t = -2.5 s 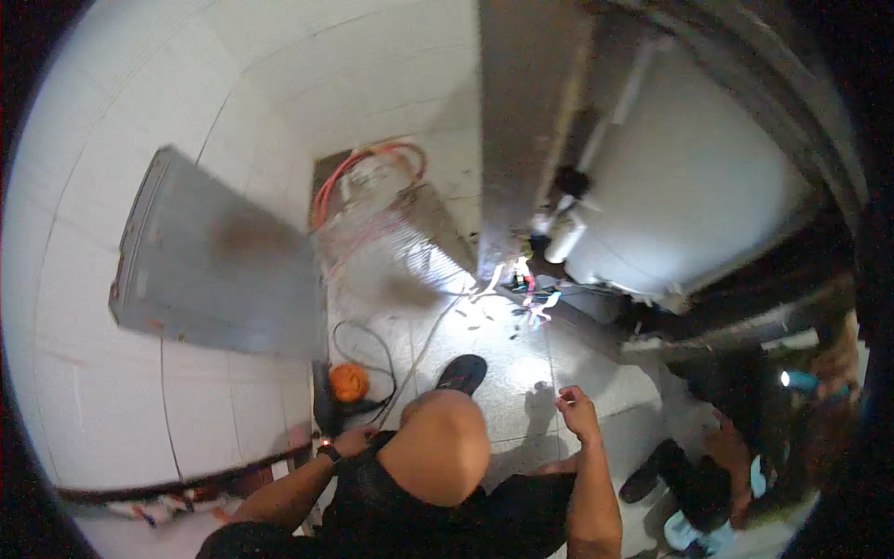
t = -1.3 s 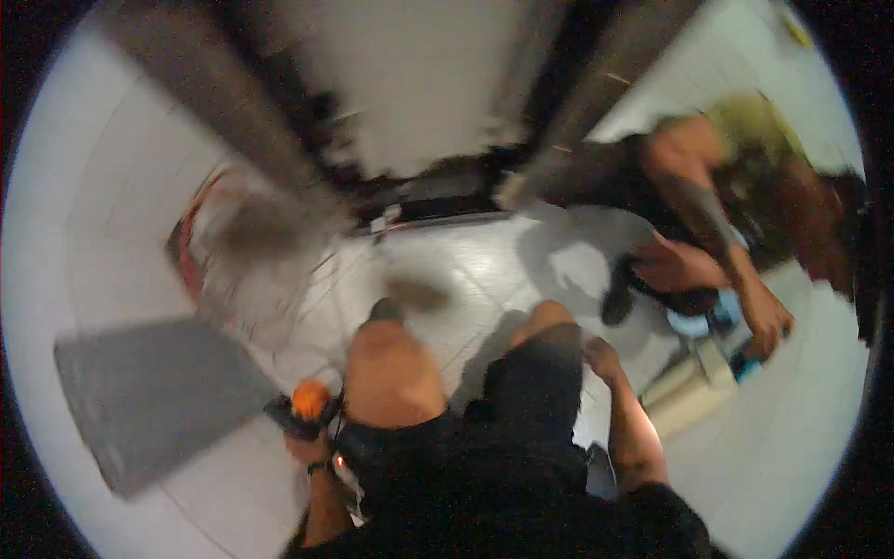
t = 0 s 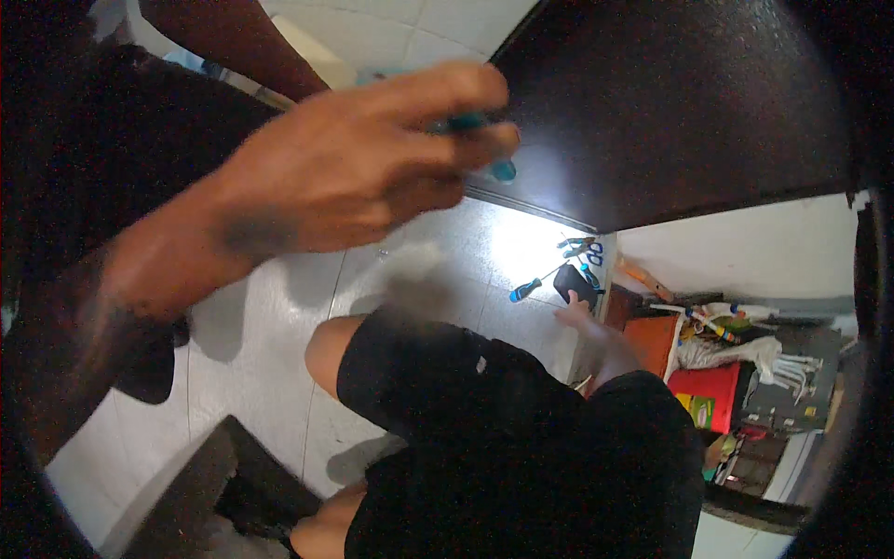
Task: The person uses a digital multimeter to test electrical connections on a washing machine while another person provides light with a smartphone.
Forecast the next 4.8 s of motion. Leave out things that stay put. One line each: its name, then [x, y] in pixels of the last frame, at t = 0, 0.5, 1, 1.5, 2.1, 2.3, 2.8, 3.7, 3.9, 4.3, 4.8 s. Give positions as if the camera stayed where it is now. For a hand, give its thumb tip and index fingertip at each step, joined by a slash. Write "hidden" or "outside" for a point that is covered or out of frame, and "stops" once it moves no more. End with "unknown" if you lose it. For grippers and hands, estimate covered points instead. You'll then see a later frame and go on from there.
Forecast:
black zippered meter case: [573, 285] [573, 285] [573, 285] [524, 288] [471, 283] [466, 287] [448, 315] [331, 427] [340, 442] [354, 477] [354, 477]
dark green-handled pliers: [577, 246] [577, 246] [570, 243] [487, 249] [415, 273] [394, 280] [394, 280] [327, 365] [313, 383] [280, 428] [291, 440]
black-handled scissors: [594, 254] [594, 254] [594, 254] [594, 254] hidden hidden hidden hidden hidden hidden [285, 369]
blue and black screwdriver: [531, 286] [531, 286] [531, 286] [503, 267] [438, 282] [438, 282] [438, 282] hidden hidden hidden [308, 445]
blue and black screwdriver: [590, 275] [564, 262] [549, 255] [539, 250] [431, 318] [403, 335] [403, 345] [382, 415] [393, 408] stops
left hand: [444, 185]/[508, 148] [373, 369]/[373, 345] [344, 459]/[342, 453] [433, 332]/[433, 315] [448, 311]/[439, 292] [469, 309]/[466, 285] [466, 330]/[450, 299] [384, 389]/[347, 385] [393, 384]/[355, 387] [392, 411]/[376, 408] outside
right hand: [551, 313]/[575, 291] [556, 271]/[593, 258] [543, 274]/[568, 246] [474, 283]/[478, 256] [540, 263]/[545, 259] [540, 251]/[546, 246] [527, 241]/[530, 244] [394, 296]/[379, 283] [366, 313]/[349, 302] [287, 389]/[267, 382] [280, 371]/[264, 380]

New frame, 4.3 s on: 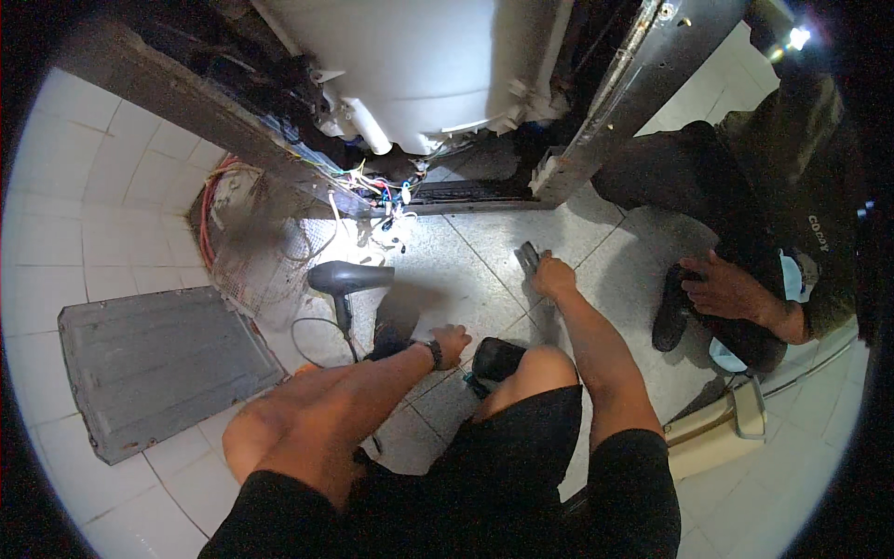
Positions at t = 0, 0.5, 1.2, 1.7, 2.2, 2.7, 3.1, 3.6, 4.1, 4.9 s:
black zippered meter case: [499, 359] [499, 359] [470, 310] [415, 271] [415, 271] [366, 289] [346, 377] [381, 344] [145, 218] [330, 183]
black-handled scissors: hidden [556, 294] [570, 254] stops
blue and black screwdriver: hidden [537, 319] [513, 289] [512, 288] [521, 307] [527, 320] stops
left hand: [456, 358]/[464, 343] outside/[649, 542] [367, 167]/[385, 161] [272, 120]/[289, 86] [257, 133]/[267, 103] [269, 121]/[289, 97] [409, 247]/[413, 225] [429, 288]/[427, 286] [471, 239]/[483, 260] [494, 221]/[514, 245]
right hand: [536, 277]/[549, 261] [547, 276]/[546, 251] [467, 337]/[486, 301] [535, 291]/[538, 276] [535, 295]/[552, 273] [482, 326]/[507, 295] [471, 302]/[465, 301] [452, 296]/[450, 285] [473, 305]/[489, 301] [515, 296]/[530, 295]

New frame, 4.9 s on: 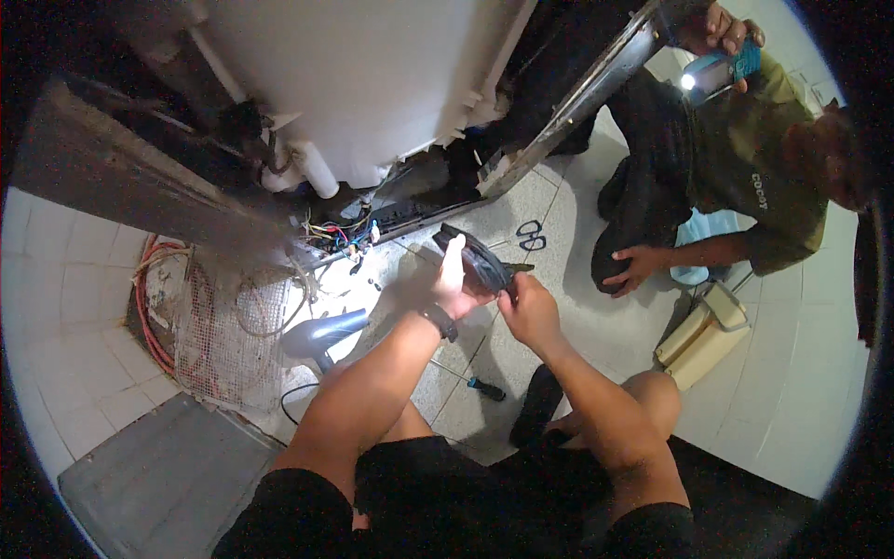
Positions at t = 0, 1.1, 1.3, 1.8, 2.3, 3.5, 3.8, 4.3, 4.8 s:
black zippered meter case: [475, 261] [441, 257] [446, 251] [465, 282] [447, 267] [504, 235] [498, 224] stops
red and black clamp multimeter: hidden hidden hidden [466, 301] [455, 280] [683, 255] [539, 294] [478, 250] [446, 250]
red and black test leads: hidden hidden hidden hidden [446, 261] [663, 241] [531, 291] [481, 267] [462, 252]
left hand: [462, 232]/[484, 247] [426, 255]/[430, 261] [452, 265]/[412, 260] [452, 294]/[437, 269] [427, 274]/[441, 259] [489, 264]/[494, 222] [503, 242]/[504, 224] [489, 272]/[480, 252] [430, 236]/[454, 228]
right hand: [502, 293]/[515, 288] [468, 309]/[470, 300] [483, 278]/[486, 272] [477, 239]/[483, 227] [458, 270]/[463, 263] [706, 271]/[671, 221] [566, 293]/[560, 289] [504, 261]/[489, 240] [481, 304]/[478, 247]

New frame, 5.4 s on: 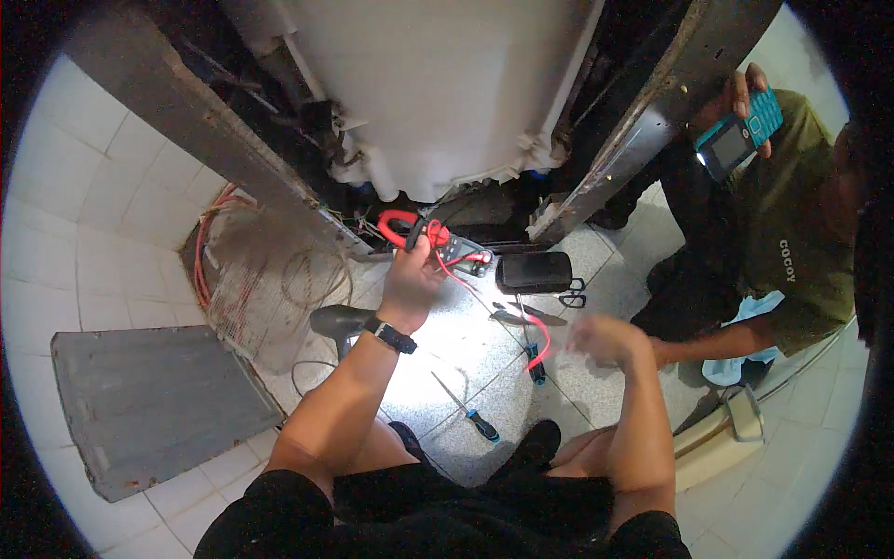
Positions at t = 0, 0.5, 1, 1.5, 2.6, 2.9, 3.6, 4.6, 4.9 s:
red and black clamp multimeter: [437, 240] [459, 273] [444, 299] [462, 303] [459, 295] [473, 294] [481, 296] [462, 295] [462, 295]
red and black test leads: [528, 324] [558, 351] [574, 305] [553, 364] [500, 376] [499, 375] [505, 366] [480, 364] [482, 361]
left hand: [423, 238]/[432, 227] [450, 253]/[466, 259] [448, 300]/[444, 293] [457, 300]/[450, 285] [467, 326]/[455, 316] [467, 324]/[456, 315] [467, 332]/[457, 317] [462, 332]/[460, 335] [453, 331]/[455, 331]
right hand: [572, 346]/[577, 350] [610, 354]/[611, 354] [640, 303]/[635, 289] [592, 374]/[584, 381] [525, 392]/[526, 384] [526, 392]/[526, 384] [537, 391]/[529, 381] [512, 398]/[508, 395] [523, 389]/[524, 386]

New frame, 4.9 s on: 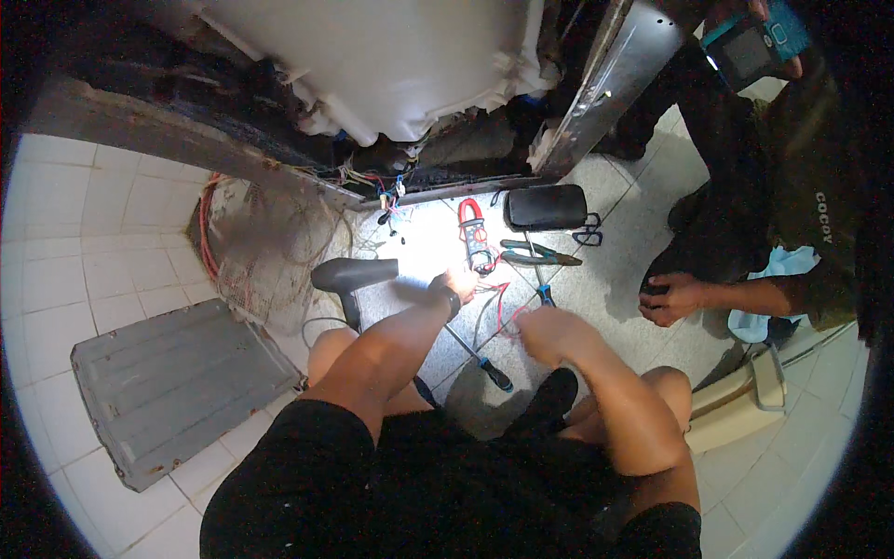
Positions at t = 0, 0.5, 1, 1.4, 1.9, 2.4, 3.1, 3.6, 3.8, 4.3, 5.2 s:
red and black test leads: [500, 309] [500, 310] [499, 263] [502, 256] [508, 278] [514, 313] [525, 311] [525, 314] [532, 321] [531, 311] [517, 302]
left hand: [472, 276]/[475, 276] [507, 277]/[527, 288] [467, 275]/[487, 267] [493, 251]/[515, 242] [508, 295]/[510, 262] [515, 329]/[507, 318] [520, 335]/[529, 311] [523, 332]/[527, 316] [526, 335]/[527, 323] [530, 327]/[530, 319] [513, 315]/[508, 308]
right hand: [538, 343]/[541, 339] [517, 275]/[500, 265] [535, 241]/[544, 234] [524, 240]/[508, 252] [519, 291]/[514, 274] [561, 245]/[562, 201] [388, 404]/[362, 351] [401, 408]/[386, 355] [409, 408]/[397, 355] [408, 391]/[405, 340] [221, 546]/[225, 457]

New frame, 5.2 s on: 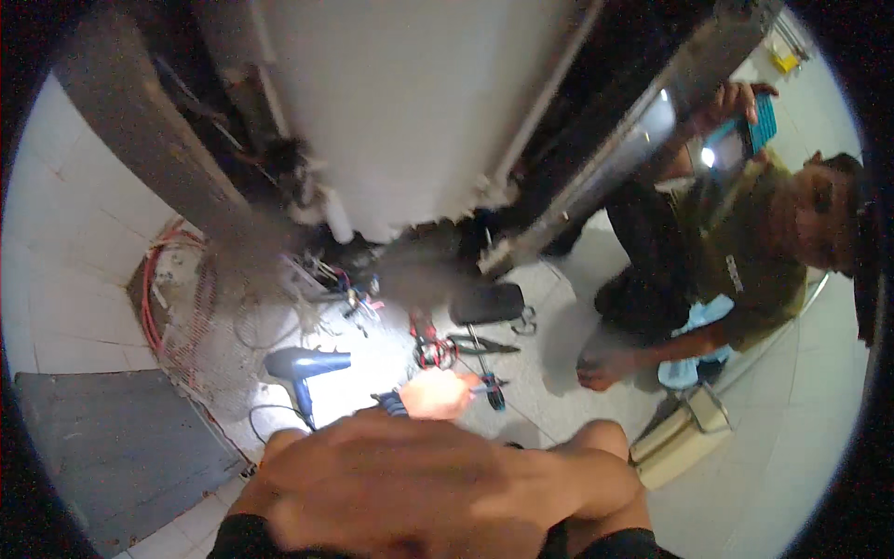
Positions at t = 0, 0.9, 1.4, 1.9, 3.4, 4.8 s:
red and black clamp multimeter: [425, 340] [425, 340] [425, 340] [424, 333] [441, 290] [432, 299]
red and black test leads: [471, 384] [439, 355] [437, 336] [451, 433] [447, 375] [455, 349]
left hand: [469, 396]/[463, 391] [437, 360]/[441, 358] [408, 342]/[417, 342] [425, 484]/[445, 485] [445, 308]/[445, 281] [446, 307]/[432, 275]
right hand: outside/[307, 539] [448, 356]/[441, 357] [485, 322]/[485, 320] [439, 361]/[437, 345] [472, 361]/[475, 335] [480, 318]/[475, 303]

